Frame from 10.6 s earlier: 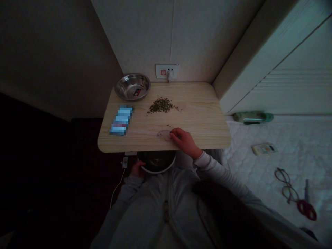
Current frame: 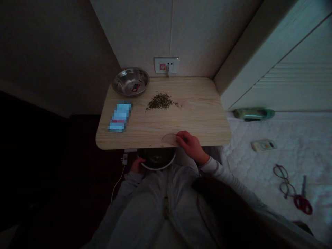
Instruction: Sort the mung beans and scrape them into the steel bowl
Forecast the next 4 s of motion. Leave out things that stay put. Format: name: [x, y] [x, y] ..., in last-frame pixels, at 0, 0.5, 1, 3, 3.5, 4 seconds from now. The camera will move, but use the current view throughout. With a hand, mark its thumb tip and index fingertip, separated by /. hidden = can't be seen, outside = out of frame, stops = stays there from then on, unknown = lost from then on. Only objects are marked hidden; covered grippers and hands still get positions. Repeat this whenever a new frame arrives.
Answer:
clear plastic protractor: [170, 139] [164, 145] [151, 147] [182, 116] [180, 103] [166, 104]
white-rimmed bowl with dark interior: hidden hidden [149, 156] [158, 158] stops
right hand: [177, 138]/[176, 137] [172, 144]/[170, 143] [158, 145]/[156, 144] [189, 115]/[188, 114] [187, 103]/[185, 102] [169, 109]/[166, 108]

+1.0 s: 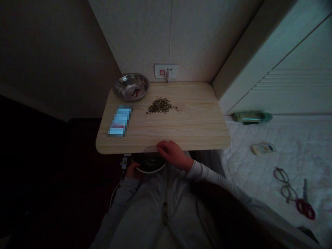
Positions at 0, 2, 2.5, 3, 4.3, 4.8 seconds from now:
clear plastic protractor: [151, 151] [182, 120] [180, 107] [166, 108] [177, 104] [181, 100]
white-rimmed bowl with dark interior: [149, 160] [158, 162] stops
right hand: [158, 149]/[156, 147] [188, 119]/[187, 117] [186, 107]/[185, 106] [168, 113]/[166, 112] [181, 106]/[180, 102] [186, 101]/[185, 98]

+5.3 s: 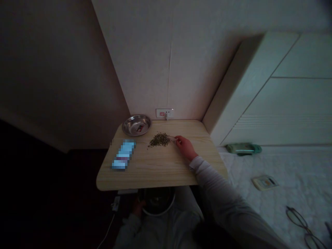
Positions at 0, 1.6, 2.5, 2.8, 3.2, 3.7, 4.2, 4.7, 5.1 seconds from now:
clear plastic protractor: [172, 139] [162, 154] [174, 164] [172, 169] [170, 172] [170, 173] [169, 181] [169, 161] [169, 163]
white-rimmed bowl with dark interior: [158, 199] hidden hidden [164, 200] [166, 201] [169, 202] [169, 202] [167, 201] [166, 200]
small batch of mung beans: hidden [163, 159] [162, 169] stops
right hand: [177, 141]/[174, 138] [169, 152]/[165, 150] [183, 162]/[178, 161] [181, 167]/[176, 165] [178, 169]/[174, 167] [178, 169]/[174, 168] [177, 178]/[173, 176] [178, 160]/[174, 158] [177, 161]/[174, 159]

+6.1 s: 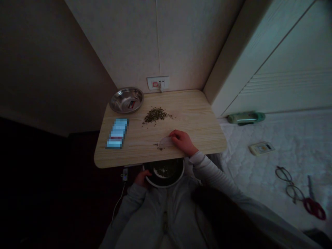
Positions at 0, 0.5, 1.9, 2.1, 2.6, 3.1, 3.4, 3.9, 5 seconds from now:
clear plastic protractor: [165, 142] [165, 143] [165, 143] [166, 143] [167, 143] [175, 148] [174, 153] [172, 150] [169, 146]
right hand: [173, 138]/[169, 137] [173, 139]/[169, 138] [173, 139]/[169, 139] [173, 139]/[169, 139] [175, 139]/[171, 139] [183, 144]/[179, 143] [181, 148]/[178, 148] [180, 146]/[176, 145] [177, 142]/[173, 142]

